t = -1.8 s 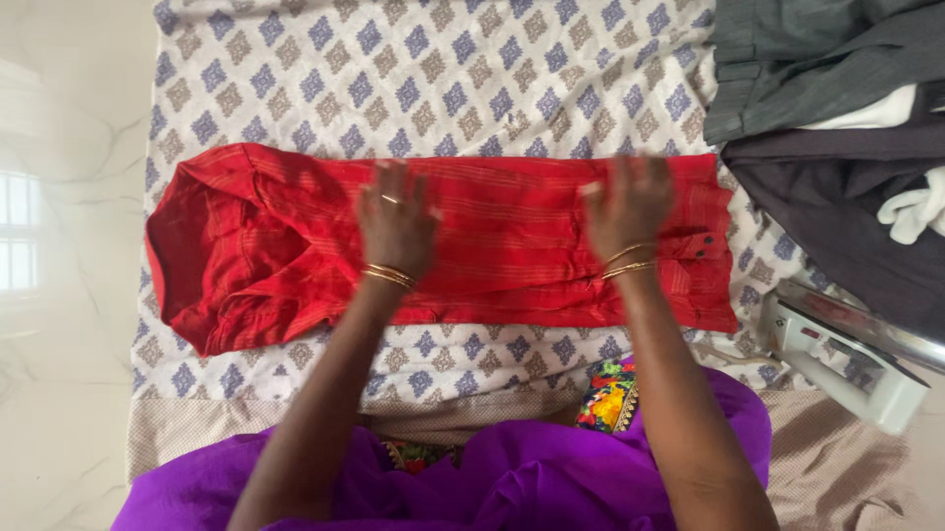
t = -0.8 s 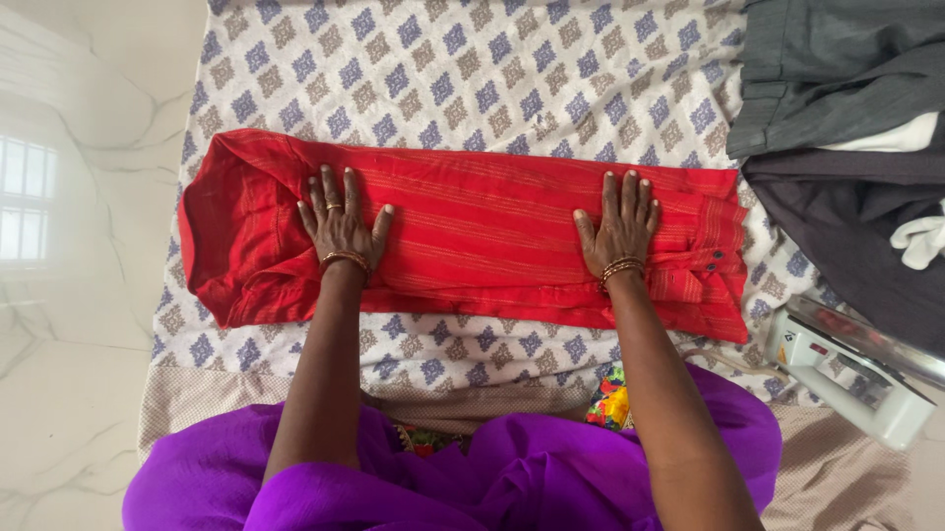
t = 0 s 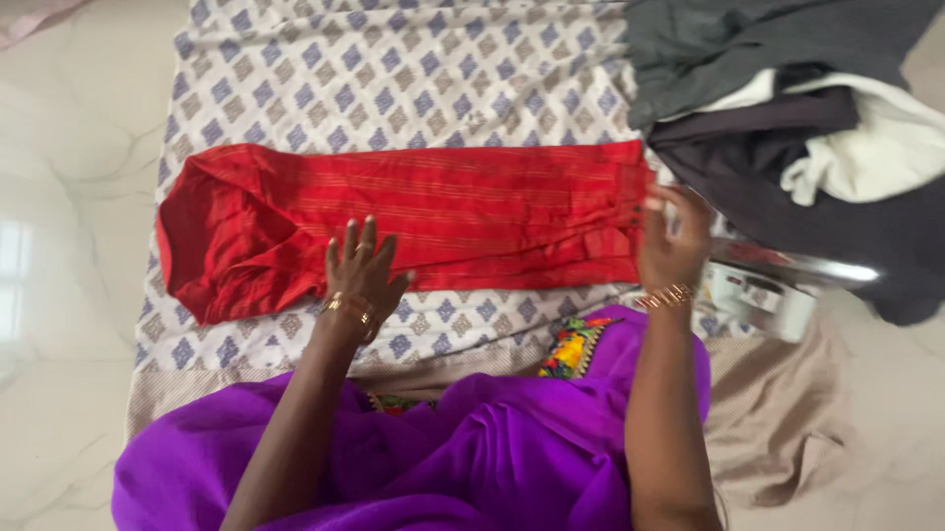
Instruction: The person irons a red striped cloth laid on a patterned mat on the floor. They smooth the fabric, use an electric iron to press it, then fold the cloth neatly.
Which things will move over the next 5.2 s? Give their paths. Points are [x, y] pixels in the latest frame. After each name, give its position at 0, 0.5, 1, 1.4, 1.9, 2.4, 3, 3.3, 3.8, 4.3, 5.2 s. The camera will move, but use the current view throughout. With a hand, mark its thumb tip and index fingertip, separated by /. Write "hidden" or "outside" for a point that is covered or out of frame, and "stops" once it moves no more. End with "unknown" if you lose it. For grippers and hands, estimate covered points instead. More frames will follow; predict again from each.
white and steel electric iron: [771, 288] [795, 266] [798, 243] [680, 197] [569, 214] [567, 202] [550, 224] [548, 198] [539, 229] [532, 225] [518, 226]
left hand: [413, 273]/[391, 235] [442, 327]/[423, 296] [444, 324]/[428, 300] [443, 321]/[427, 294] [433, 308]/[418, 276] [423, 306]/[408, 257] stops
right hand: [648, 201]/[658, 193] [788, 278]/[848, 292] [796, 244]/[830, 244] [686, 157]/[735, 131] [569, 201]/[602, 156] [579, 185]/[602, 139] [562, 209]/[586, 161] [563, 183]/[585, 135] [554, 220]/[575, 172] [545, 209]/[562, 162] [530, 213]/[548, 163]

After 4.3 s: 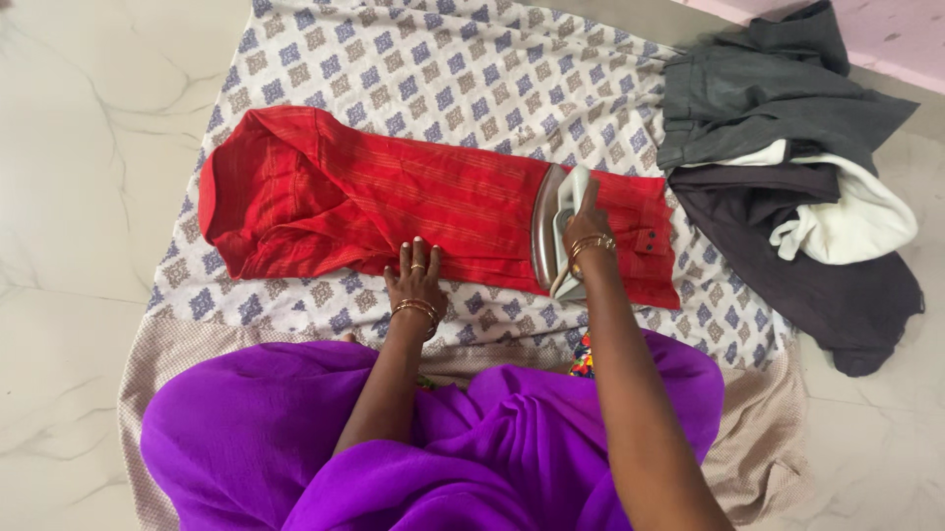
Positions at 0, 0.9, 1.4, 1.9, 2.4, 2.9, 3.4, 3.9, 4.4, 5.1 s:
white and steel electric iron: [561, 230] [550, 228] [523, 238] [513, 205] [517, 250] [482, 213] [490, 229] [492, 245] [485, 262] [444, 213]
left hand: [442, 294]/[435, 244] [441, 293]/[434, 243] [441, 292]/[434, 244] [444, 297]/[431, 247] [439, 293]/[432, 251] [443, 292]/[425, 252] [441, 289]/[427, 254] [441, 292]/[427, 254] [436, 290]/[419, 257] [415, 263]/[404, 238]
right hand: [573, 218]/[597, 179] [560, 219]/[585, 177] [531, 224]/[559, 184] [526, 191]/[541, 160] [526, 234]/[552, 193] [489, 198]/[510, 166] [499, 214]/[518, 177] [501, 229]/[521, 195] [491, 244]/[509, 209] [451, 196]/[467, 170]

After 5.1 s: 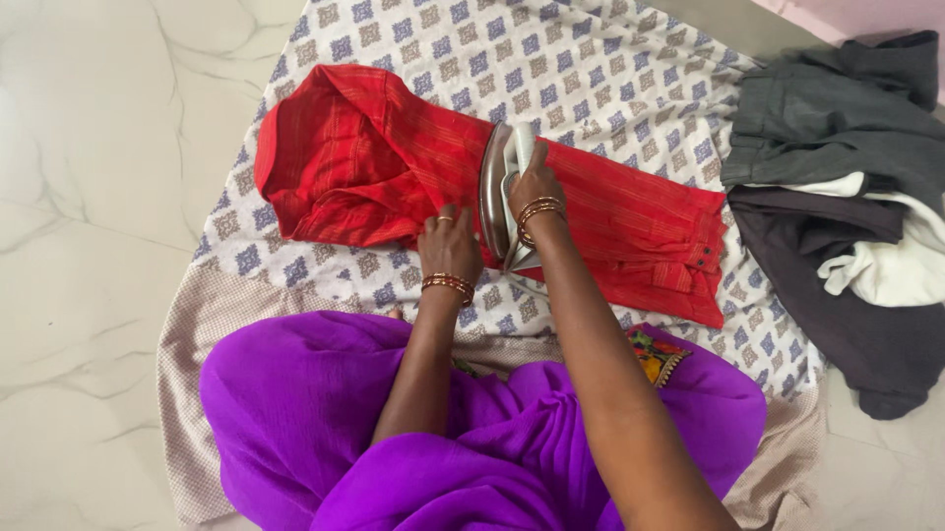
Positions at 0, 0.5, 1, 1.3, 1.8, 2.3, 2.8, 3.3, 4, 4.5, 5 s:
red striped shirt: [484, 192] [484, 192] [484, 192] [484, 192] [484, 192] [484, 192] [484, 192] [484, 192] [492, 188] [517, 192] [505, 194]
white and steel electric iron: [506, 195] [568, 229] [867, 302] [863, 326] [829, 347] [816, 359] [847, 371] stops
left hand: [470, 241]/[463, 214] [474, 258]/[466, 220] [472, 259]/[464, 216] [473, 258]/[463, 213] [470, 258]/[463, 209] [471, 258]/[463, 212] [474, 257]/[466, 212] [477, 257]/[465, 216] [481, 253]/[468, 213] [481, 253]/[467, 214] [435, 200]/[427, 187]
right hand: [516, 178]/[537, 154] [576, 230]/[595, 204] [816, 324]/[878, 324] [814, 340]/[869, 350] [793, 360]/[832, 365] [779, 367]/[817, 378] [804, 333]/[821, 339] [708, 252]/[736, 258] [694, 242]/[705, 250] [719, 235]/[735, 220] [702, 240]/[719, 226]

